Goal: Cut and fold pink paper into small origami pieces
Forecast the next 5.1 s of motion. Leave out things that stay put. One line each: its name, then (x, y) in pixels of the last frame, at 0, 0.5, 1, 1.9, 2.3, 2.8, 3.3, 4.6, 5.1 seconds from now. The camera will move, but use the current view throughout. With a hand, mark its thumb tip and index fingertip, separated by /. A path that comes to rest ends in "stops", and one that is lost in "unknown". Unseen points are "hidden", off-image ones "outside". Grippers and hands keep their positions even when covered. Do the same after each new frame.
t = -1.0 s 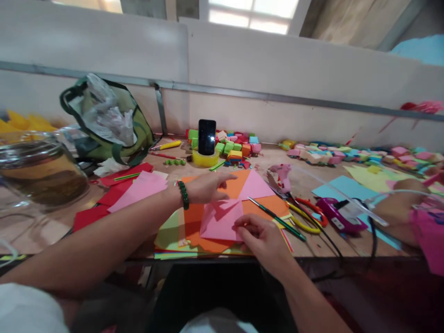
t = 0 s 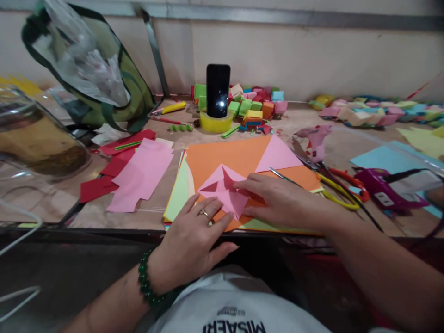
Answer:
folded pink origami paper: (224, 191) (216, 190) (216, 190) (215, 190) (219, 187) (218, 187) (216, 183) (216, 186) (217, 191)
left hand: (238, 243)/(234, 216) (233, 248)/(223, 218) (225, 245)/(224, 218) (229, 245)/(229, 218) (230, 243)/(232, 217) (231, 247)/(232, 218) (234, 246)/(231, 215) (235, 267)/(232, 217) (211, 217)/(219, 209)
right hand: (245, 210)/(233, 193) (232, 203)/(235, 193) (226, 195)/(231, 194) (225, 194)/(231, 193) (232, 202)/(233, 170) (245, 184)/(243, 167) (245, 202)/(232, 206) (253, 213)/(234, 202) (268, 207)/(250, 198)

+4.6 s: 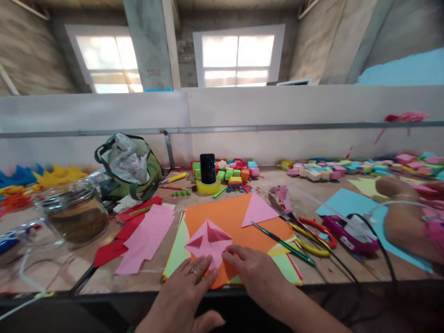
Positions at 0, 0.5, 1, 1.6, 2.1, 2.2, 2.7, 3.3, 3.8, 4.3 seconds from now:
folded pink origami paper: (209, 243) (210, 248) (211, 250) (226, 231) (227, 236) (226, 236) (212, 223) stops
left hand: (223, 325)/(219, 270) (201, 268)/(207, 261) (192, 264)/(208, 250) (205, 231)/(205, 207) (220, 218)/(220, 214) (215, 209)/(220, 210) (211, 208)/(208, 192) (208, 181)/(206, 169) (205, 182)/(202, 170) (194, 173)/(195, 171)
right hand: (239, 267)/(223, 256) (251, 259)/(236, 251) (227, 263)/(220, 250) (249, 232)/(232, 228) (237, 244)/(224, 235) (239, 241)/(224, 235) (243, 206)/(230, 195) (211, 172)/(212, 169) (213, 172)/(215, 169) (208, 177)/(211, 167)

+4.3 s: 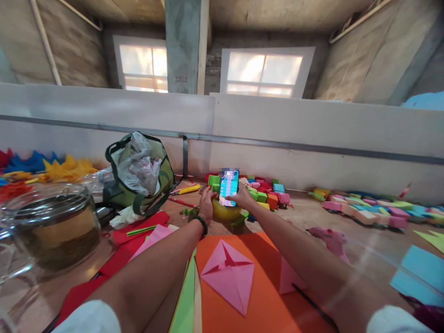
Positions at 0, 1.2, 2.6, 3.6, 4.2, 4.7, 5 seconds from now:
left hand: (210, 190)/(211, 186) (210, 189)/(213, 187) (211, 190)/(213, 187) (213, 189)/(213, 187) (211, 190)/(212, 186) (215, 176)/(214, 170) (228, 184)/(230, 181)
right hand: (226, 196)/(231, 184) (228, 185)/(231, 181) (224, 184)/(233, 183) (246, 184)/(247, 183) (247, 183)/(247, 182) outside/(239, 330) outside/(260, 321)

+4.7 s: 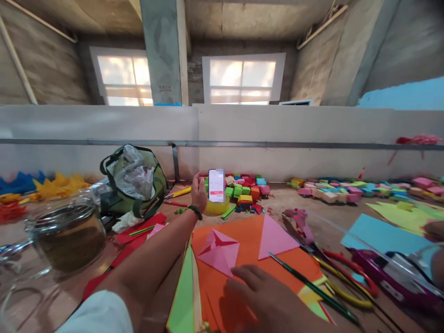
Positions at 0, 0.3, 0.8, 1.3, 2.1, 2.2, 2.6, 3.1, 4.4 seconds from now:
folded pink origami paper: (219, 251) (219, 251) (221, 251) (224, 262) (226, 272) (225, 271) (229, 272) (233, 279) (235, 268)
left hand: (203, 176)/(202, 171) (213, 181)/(215, 178) (217, 245)/(222, 242) (220, 262)/(223, 236) (216, 262)/(221, 247) (214, 257)/(219, 249) (219, 253)/(221, 246) (229, 253)/(219, 270) (227, 249)/(231, 252)
right hand: (237, 320)/(227, 286) (251, 312)/(243, 280) (252, 312)/(245, 285) (254, 312)/(246, 287) unknown

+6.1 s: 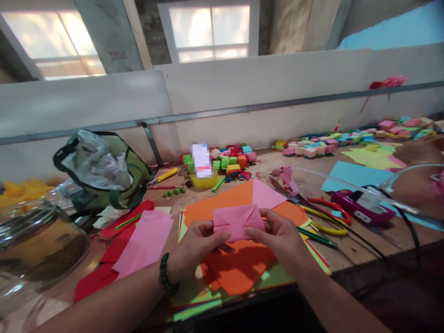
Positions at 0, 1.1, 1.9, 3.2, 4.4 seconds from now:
folded pink origami paper: (237, 223) (236, 228) (234, 231) (235, 228) (226, 229)
left hand: (235, 232)/(234, 234) (232, 230)/(231, 240) (227, 231)/(229, 232) (221, 229)/(223, 237) (214, 216)/(221, 232)
right hand: (245, 228)/(245, 216) (246, 228)/(245, 225) (246, 232)/(243, 225) (252, 228)/(252, 230) (242, 236)/(243, 239)

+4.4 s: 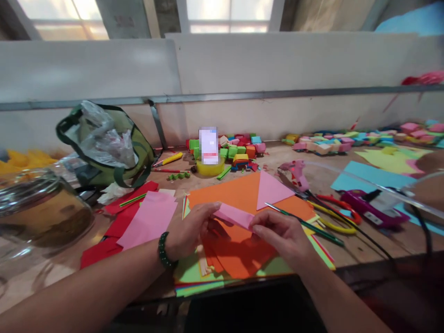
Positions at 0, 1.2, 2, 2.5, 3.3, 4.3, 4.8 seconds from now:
folded pink origami paper: (234, 216) (243, 211) (244, 211) (244, 211) (244, 212) (247, 219) (245, 220)
left hand: (223, 203)/(229, 219) (233, 215)/(233, 218) (235, 216)/(229, 220) (235, 214)/(230, 219) (236, 214)/(228, 222) (229, 210)/(229, 229) (232, 211)/(236, 226)
right hand: (251, 225)/(251, 228) (257, 213)/(259, 199) (258, 214)/(258, 201) (258, 213)/(260, 201) (259, 215)/(258, 212) (257, 229)/(250, 224) (258, 231)/(249, 227)

